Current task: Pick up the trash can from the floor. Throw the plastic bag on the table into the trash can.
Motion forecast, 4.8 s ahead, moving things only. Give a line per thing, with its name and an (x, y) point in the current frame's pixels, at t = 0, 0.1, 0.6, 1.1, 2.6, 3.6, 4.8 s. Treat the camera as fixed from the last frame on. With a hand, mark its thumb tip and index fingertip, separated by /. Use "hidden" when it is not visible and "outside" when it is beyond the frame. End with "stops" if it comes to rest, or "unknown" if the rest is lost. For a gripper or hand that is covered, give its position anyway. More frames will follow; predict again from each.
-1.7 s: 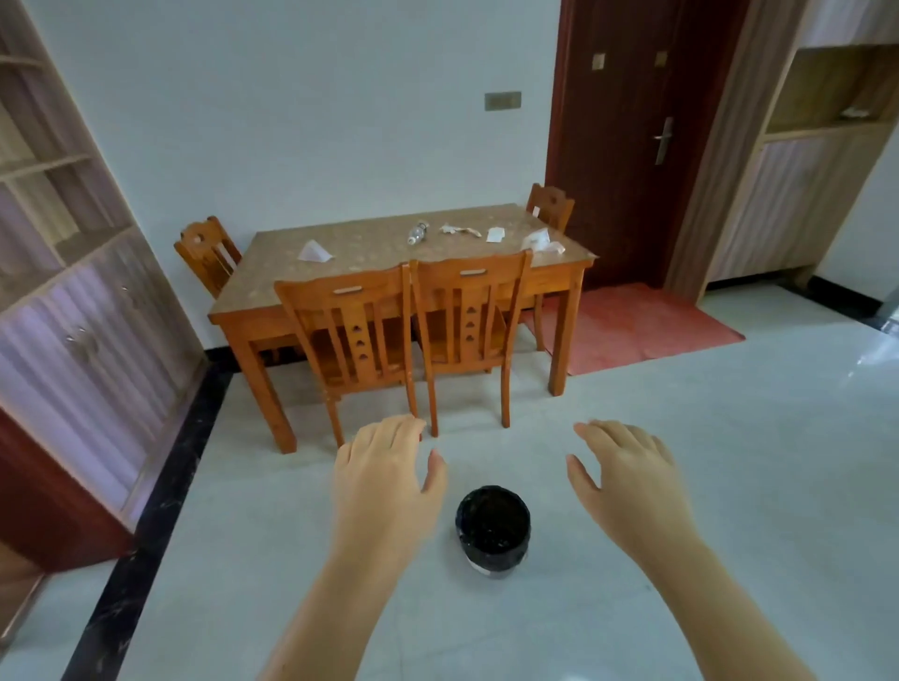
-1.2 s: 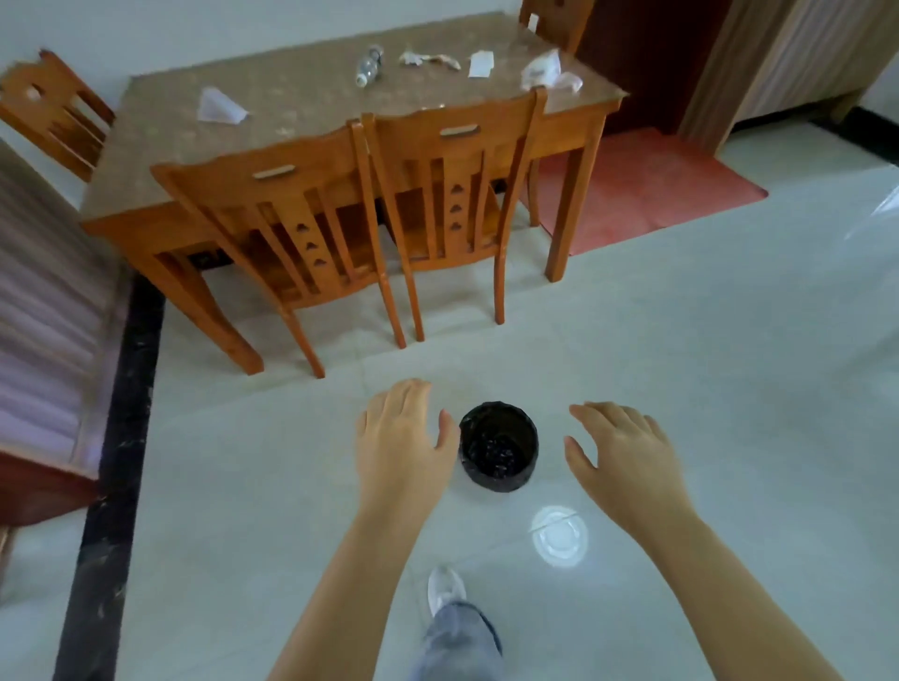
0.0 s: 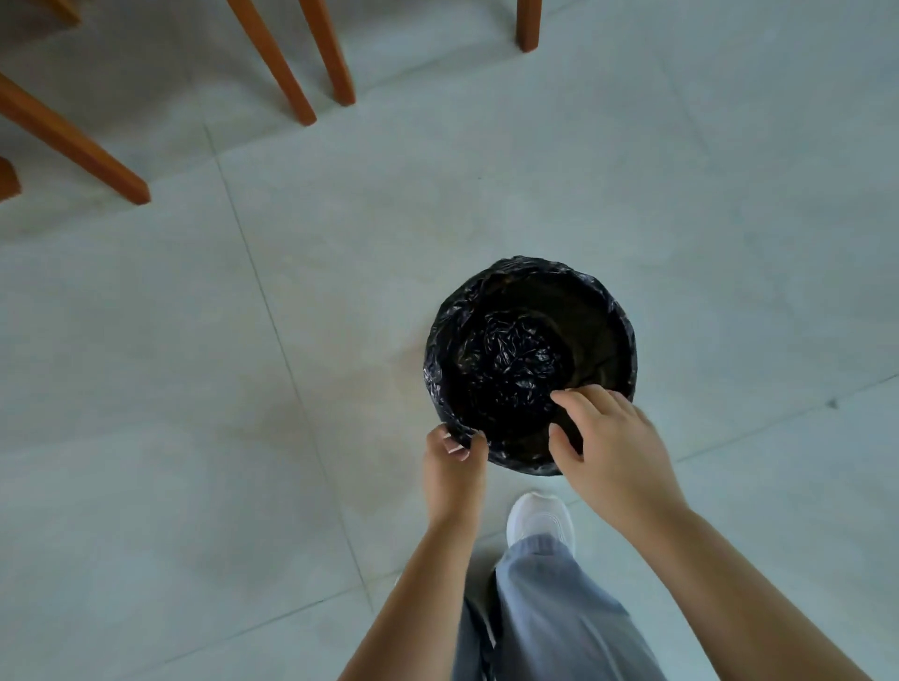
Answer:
left hand: (478, 432)/(462, 431) (475, 429)/(463, 423) (464, 403)/(444, 391) unknown
right hand: (557, 432)/(557, 403) (555, 425)/(555, 397) (580, 394)/(579, 359) unknown

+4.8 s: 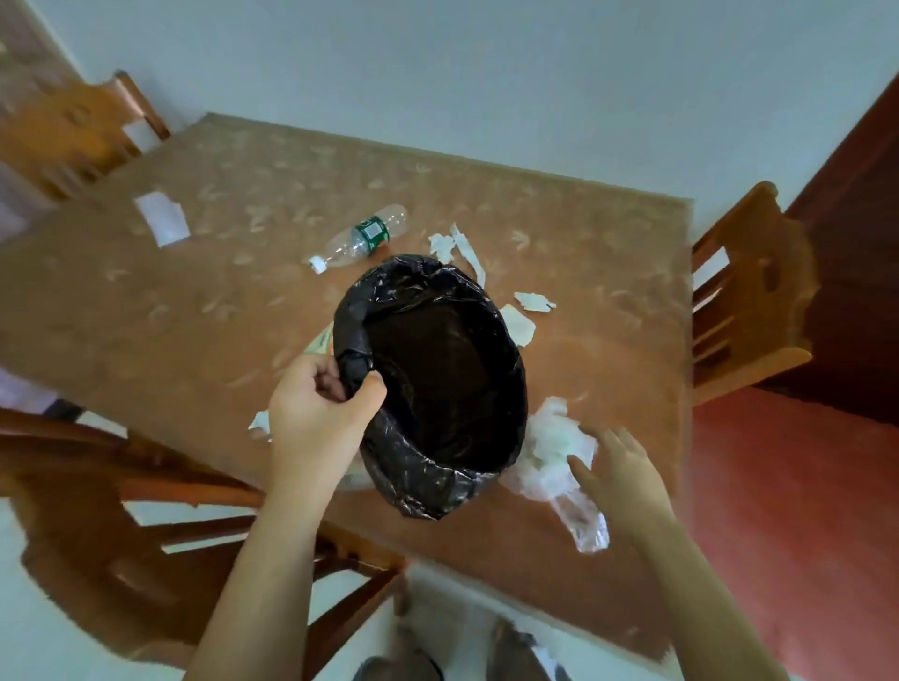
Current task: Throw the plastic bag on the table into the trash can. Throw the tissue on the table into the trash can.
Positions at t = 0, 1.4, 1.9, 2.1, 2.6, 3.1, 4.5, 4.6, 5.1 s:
trash can with black liner: (428, 386) (360, 421) (268, 405) (185, 401) outside (44, 296) (9, 303) (7, 307) (37, 374)
translucent white plastic bag: (552, 461) (430, 333) (271, 430) (191, 430) outside (47, 317) (0, 318) (4, 325) (27, 373)
large crumpled white tissue: (260, 424) hidden hidden hidden hidden (265, 409) (148, 300) (98, 325) (45, 400)
left hand: (369, 371)/(347, 385) (292, 396)/(256, 429) (176, 416)/(146, 453) (96, 417)/(63, 454) outside (6, 286)/outside outside outside (24, 351)/outside
right hand: (572, 456)/(580, 425) (479, 305)/(481, 309) (386, 357)/(377, 329) (361, 366)/(354, 336) (246, 411)/(258, 384) (284, 389)/(296, 383) (171, 298)/(155, 290) (120, 312)/(112, 297) (196, 473)/(227, 447)

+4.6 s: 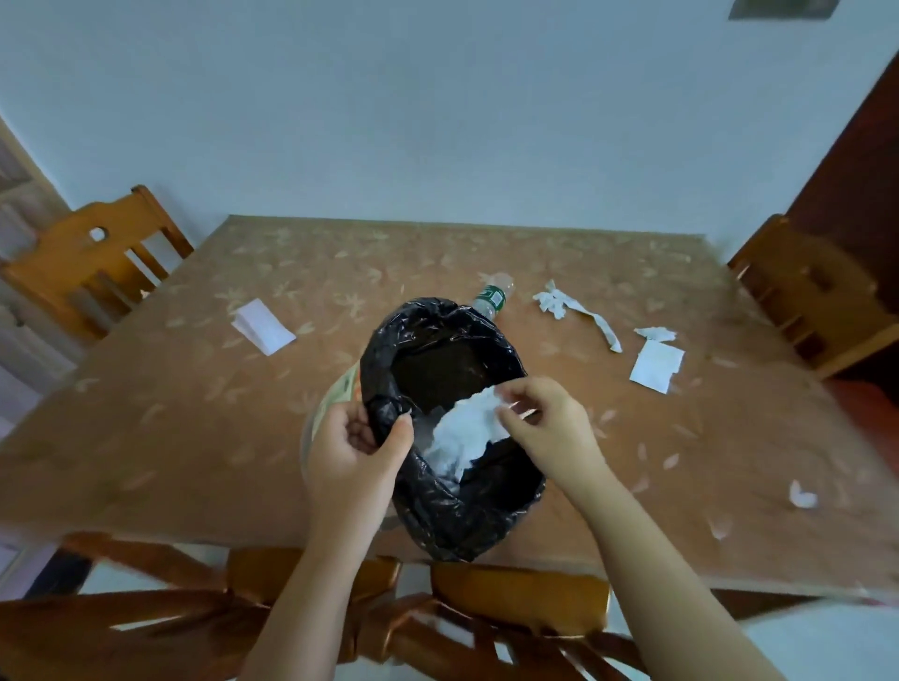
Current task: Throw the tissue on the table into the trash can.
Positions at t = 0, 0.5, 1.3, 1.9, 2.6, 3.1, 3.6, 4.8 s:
trash can with black liner: (447, 425) (593, 472) outside (868, 322) (784, 335) (784, 343) (844, 374) outside
translucent white plastic bag: (453, 444) (590, 471) outside (870, 332) (794, 344) (793, 353) (854, 382) hidden
large crumpled white tissue: (468, 428) (579, 504) outside (875, 349) (803, 353) (804, 360) (865, 392) hidden
flat folded white tissue: (656, 365) (656, 365) (656, 365) (656, 365) (656, 365) (657, 364) (753, 317) outside
left hand: (404, 414)/(382, 423) (545, 456)/(522, 462) outside (845, 318)/(828, 333) (790, 339)/(794, 361) (792, 350)/(794, 376) (864, 381)/(853, 420) outside
right hand: (501, 408)/(495, 395) (721, 529)/(722, 498) outside outside/(888, 356) (725, 349)/(707, 340) (683, 351)/(672, 351) (772, 305)/(791, 290) (888, 318)/(859, 305)

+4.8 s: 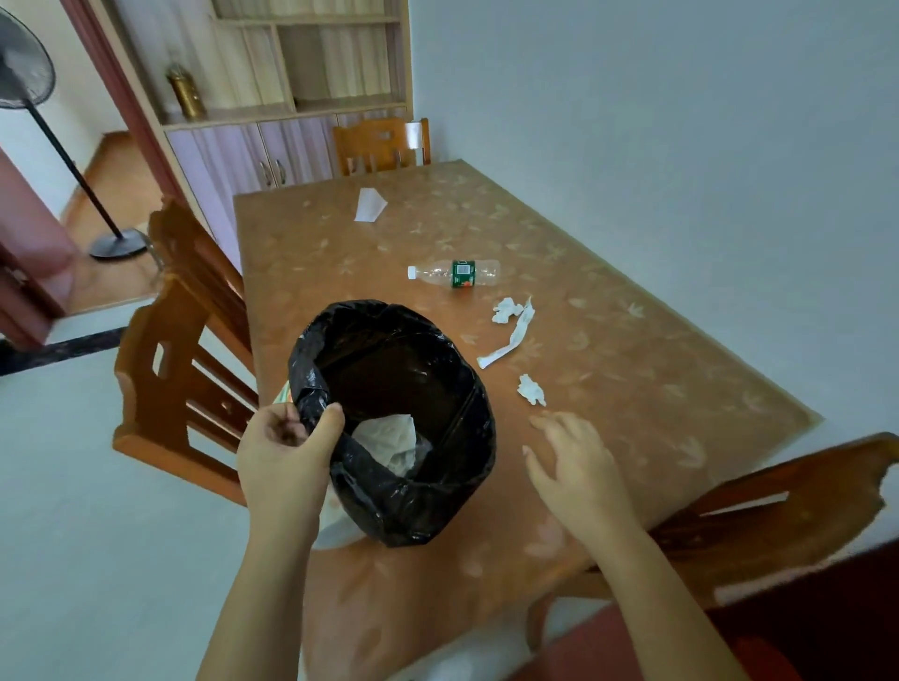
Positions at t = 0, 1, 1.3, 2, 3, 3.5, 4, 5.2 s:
trash can with black liner: (391, 421) (453, 309) (457, 305) (470, 322) (358, 345) (393, 283) (407, 266) (406, 293)
flat folded white tissue: (386, 441) (446, 325) (451, 321) (462, 337) (352, 357) (390, 294) (402, 278) (400, 306)
small white tissue scrap: (531, 390) (528, 389) (524, 397) (528, 352) hidden hidden hidden hidden
long white paper strip: (515, 337) (515, 337) (515, 337) (515, 337) (515, 337) (515, 337) (514, 337) (486, 277)
left hand: (335, 402)/(313, 426) (429, 303)/(414, 312) (433, 301)/(419, 308) (444, 321)/(431, 333) (329, 343)/(309, 356) (371, 272)/(353, 284) (385, 255)/(370, 266) (373, 280)/(358, 294)
right hand: (526, 444)/(528, 414) (539, 385)/(536, 375) (527, 394)/(525, 387) (535, 351)/(541, 344) (439, 359)/(436, 345) (502, 336)/(500, 329) (504, 347)/(505, 344) (492, 301)/(496, 296)

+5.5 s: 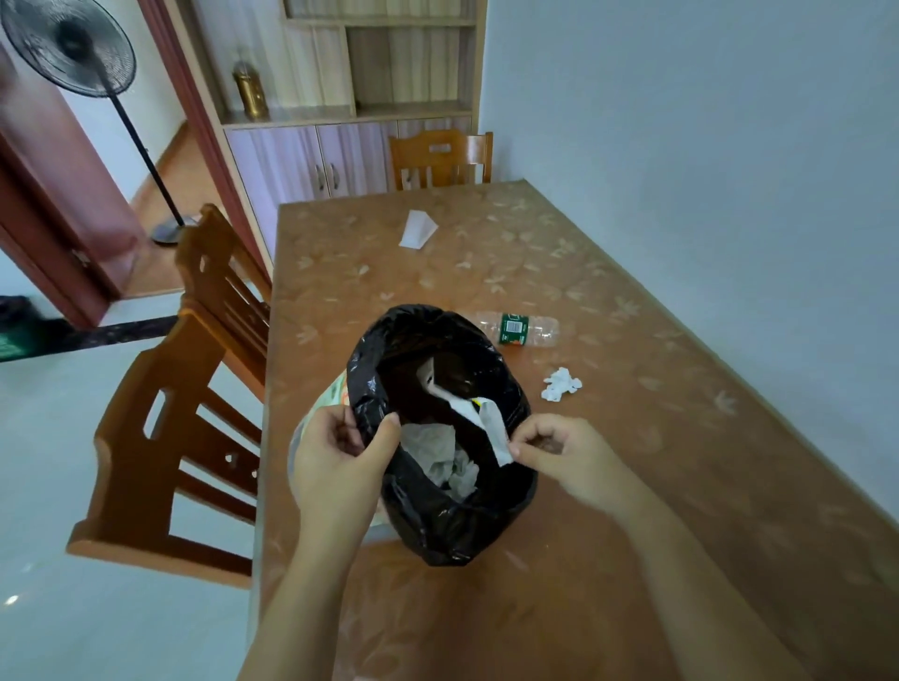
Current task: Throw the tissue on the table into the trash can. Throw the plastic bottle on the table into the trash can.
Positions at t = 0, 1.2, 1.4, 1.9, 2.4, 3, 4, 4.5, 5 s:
trash can with black liner: (437, 433) (458, 356) (464, 341) (464, 346) (452, 380) (303, 540) outside outside outside
flat folded white tissue: (428, 448) (451, 369) (457, 354) (458, 358) (444, 394) (284, 567) outside outside outside
long white paper strip: (473, 411) (477, 374) (483, 359) (485, 364) (475, 395) (364, 537) outside outside outside
left hand: (390, 410)/(360, 435) (420, 340)/(403, 352) (427, 330)/(413, 338) (426, 334)/(409, 345) (405, 367)/(385, 383) (202, 542)/(169, 587) outside outside outside
right hand: (502, 449)/(507, 456) (572, 398)/(568, 387) (567, 387)/(568, 377) (561, 401)/(558, 400) (554, 391)/(554, 386) (367, 484)/(347, 467) outside outside outside

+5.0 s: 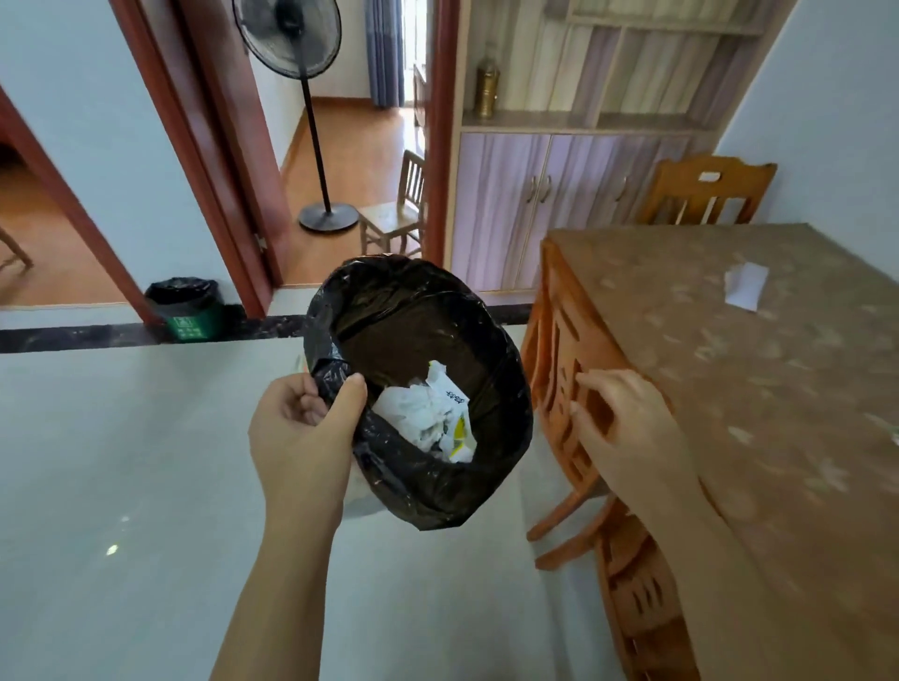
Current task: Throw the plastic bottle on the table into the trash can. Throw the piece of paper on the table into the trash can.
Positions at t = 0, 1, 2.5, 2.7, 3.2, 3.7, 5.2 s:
trash can with black liner: (417, 390) (736, 172) outside outside (861, 252) (825, 242) (569, 125)
flat folded white tissue: (405, 411) (720, 181) (891, 262) (894, 254) (844, 252) (800, 246) hidden
long white paper strip: (454, 410) (750, 193) outside outside (869, 266) (817, 262) (572, 146)
clear plastic bottle with green label: outside outside outside outside outside (830, 318) (573, 157)
left hand: (353, 379)/(325, 402) (711, 149)/(691, 159) (889, 248)/(871, 244) (891, 239)/(876, 238) (841, 229)/(821, 235) (807, 223)/(795, 224) (543, 102)/(539, 110)
right hand: (574, 405)/(576, 383) (797, 293)/(816, 286) outside outside outside (855, 284)/(888, 278) (621, 193)/(632, 191)

